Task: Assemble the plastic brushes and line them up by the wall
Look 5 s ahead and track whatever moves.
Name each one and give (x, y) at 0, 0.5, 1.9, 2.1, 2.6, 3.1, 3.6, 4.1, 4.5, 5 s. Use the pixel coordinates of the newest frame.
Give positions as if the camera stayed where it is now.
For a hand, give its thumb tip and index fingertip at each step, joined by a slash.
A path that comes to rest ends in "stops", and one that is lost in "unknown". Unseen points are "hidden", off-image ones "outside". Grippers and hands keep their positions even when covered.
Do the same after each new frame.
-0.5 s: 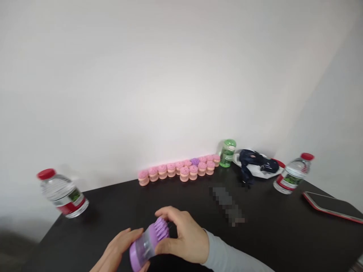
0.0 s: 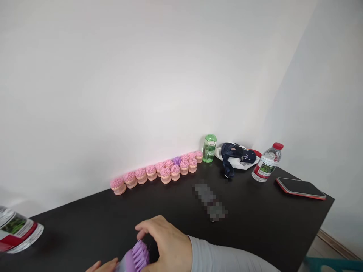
purple bristle brush head: (139, 255) (137, 266) (118, 266) (118, 266) (118, 266) (118, 266) (135, 250) (106, 242) (79, 225) (74, 219)
clear body of purple brush: (124, 265) outside outside outside outside outside (115, 257) (95, 250) (79, 244) (60, 237)
purple brush base cap: outside outside outside outside outside (154, 255) (154, 246) (120, 249) (91, 234) (88, 225)
right hand: outside/(131, 235) outside/(131, 254) outside outside outside (162, 263)/(153, 245) (160, 256)/(157, 243) (126, 253)/(119, 246) (108, 252)/(97, 236) (187, 173)/(185, 165)

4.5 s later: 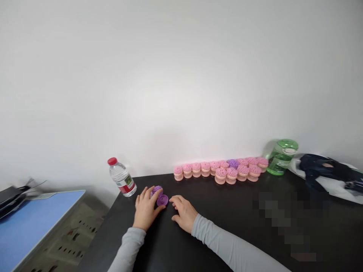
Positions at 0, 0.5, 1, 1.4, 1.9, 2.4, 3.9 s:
clear body of purple brush: (160, 203) (149, 194) (144, 196) stops
purple brush base cap: (163, 200) (162, 193) stops
pink bristle brush head: (255, 170) (253, 169) (259, 174) (217, 229) (214, 243) (216, 243) outside
clear body of pink brush: (253, 176) (252, 175) (256, 179) (205, 234) (204, 247) (206, 248) outside
peach brush base cap: (252, 179) (253, 181) (254, 182) (200, 237) (200, 245) (199, 252) outside
left hand: (159, 204)/(161, 190) (162, 199)/(160, 186) (193, 232)/(197, 216) (214, 246)/(206, 228) (208, 256)/(207, 247) (211, 256)/(208, 246) outside
right hand: (174, 219)/(168, 204) (248, 177)/(246, 167) (253, 173)/(255, 167) (215, 242)/(214, 217) (210, 249)/(208, 241) (212, 255)/(211, 238) outside

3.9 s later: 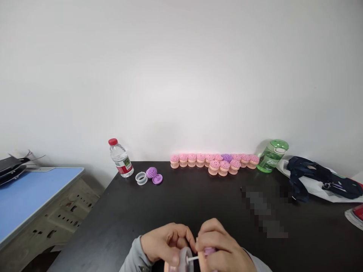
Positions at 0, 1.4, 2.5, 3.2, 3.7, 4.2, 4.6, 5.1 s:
pink bristle brush head: (207, 256) (206, 212) (169, 201) (138, 188) stops
clear body of pink brush: (185, 261) (182, 213) hidden (129, 195) stops
peach brush base cap: (168, 266) (218, 213) (175, 211) (147, 193) stops
pink bristle brush head: (235, 165) (235, 165) (235, 165) (235, 165) (234, 162) (234, 176) (195, 216) (191, 209)
clear body of pink brush: (234, 170) (234, 170) (234, 170) (234, 170) (232, 168) (225, 178) (185, 221) (181, 211)
peach brush base cap: (233, 173) (233, 173) (233, 173) (233, 173) (231, 170) (220, 179) (181, 225) hidden
left hand: (177, 267)/(193, 253) (185, 218)/(183, 207) (171, 221)/(174, 201) (141, 194)/(138, 183) unknown
right hand: (206, 261)/outside (219, 222)/(219, 205) (176, 220)/(172, 206) (173, 209)/(170, 191) (232, 162)/(233, 157) (228, 179)/(232, 173) (192, 229)/(194, 205) (188, 225)/(187, 194)

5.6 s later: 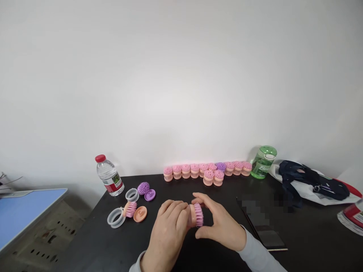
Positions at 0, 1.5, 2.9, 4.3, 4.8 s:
pink bristle brush head: (197, 215) (207, 210) (202, 216) (119, 243) hidden
clear body of pink brush: (188, 217) (177, 209) (182, 216) hidden hidden
peach brush base cap: hidden (178, 213) (217, 197) (136, 240) (136, 235)
left hand: (186, 217)/(194, 215) (183, 215)/(180, 200) (182, 222)/(187, 208) (120, 252)/(123, 232) unknown
right hand: (194, 233)/(191, 201) (208, 219)/(200, 204) (217, 202)/(214, 190) (137, 259)/(132, 236) (210, 183)/(209, 171)

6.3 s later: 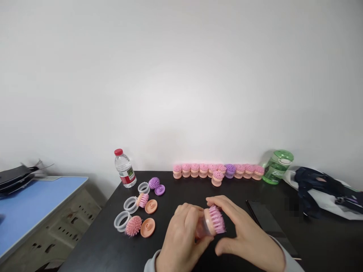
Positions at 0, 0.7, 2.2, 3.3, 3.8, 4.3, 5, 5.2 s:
pink bristle brush head: (215, 221) (214, 218) (234, 253) (202, 207) (202, 207) (202, 207) (172, 195) (172, 194)
clear body of pink brush: (203, 225) (202, 221) (192, 267) (193, 220) (173, 208) (176, 211) (164, 202) (164, 201)
peach brush base cap: hidden hidden (180, 264) (203, 221) (219, 203) (204, 213) (177, 204) (177, 202)
left hand: (207, 236)/(208, 222) (201, 223)/(208, 218) outside/(203, 257) (203, 234)/(196, 213) (176, 212)/(177, 197) (184, 220)/(185, 197) (171, 199)/(170, 188) (170, 199)/(168, 188)
right hand: (213, 250)/(205, 208) (208, 236)/(206, 205) (231, 266)/outside (196, 234)/(195, 212) (218, 212)/(217, 198) (204, 225)/(199, 207) (181, 216)/(178, 195) (199, 193)/(197, 179)

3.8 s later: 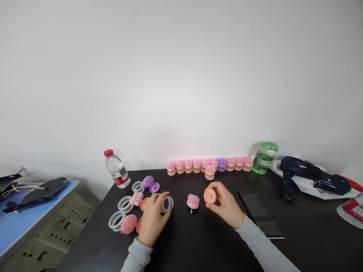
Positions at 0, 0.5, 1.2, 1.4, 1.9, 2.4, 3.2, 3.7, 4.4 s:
pink bristle brush head: (193, 201) (193, 201) (165, 191) stops
clear body of pink brush: (167, 204) (170, 207) (158, 199) stops
peach brush base cap: (210, 196) (196, 206) (171, 200) stops
pink brush with clear body and peach base: (210, 172) (210, 172) (210, 172) (210, 172) (209, 174) (198, 221) stops
left hand: (170, 208)/(170, 194) (179, 214)/(178, 192) (164, 196)/(164, 186) (164, 196)/(161, 185) (176, 207)/(177, 197) (200, 232)/(195, 219) (197, 231)/(196, 222) (195, 230)/(196, 221) (197, 232)/(197, 223)
right hand: (209, 204)/(208, 191) (197, 217)/(193, 201) (176, 211)/(172, 191) (192, 188)/(190, 175) (206, 170)/(209, 167) (200, 225)/(201, 207) (203, 227)/(201, 213) (203, 230)/(200, 212) (203, 235)/(200, 217)

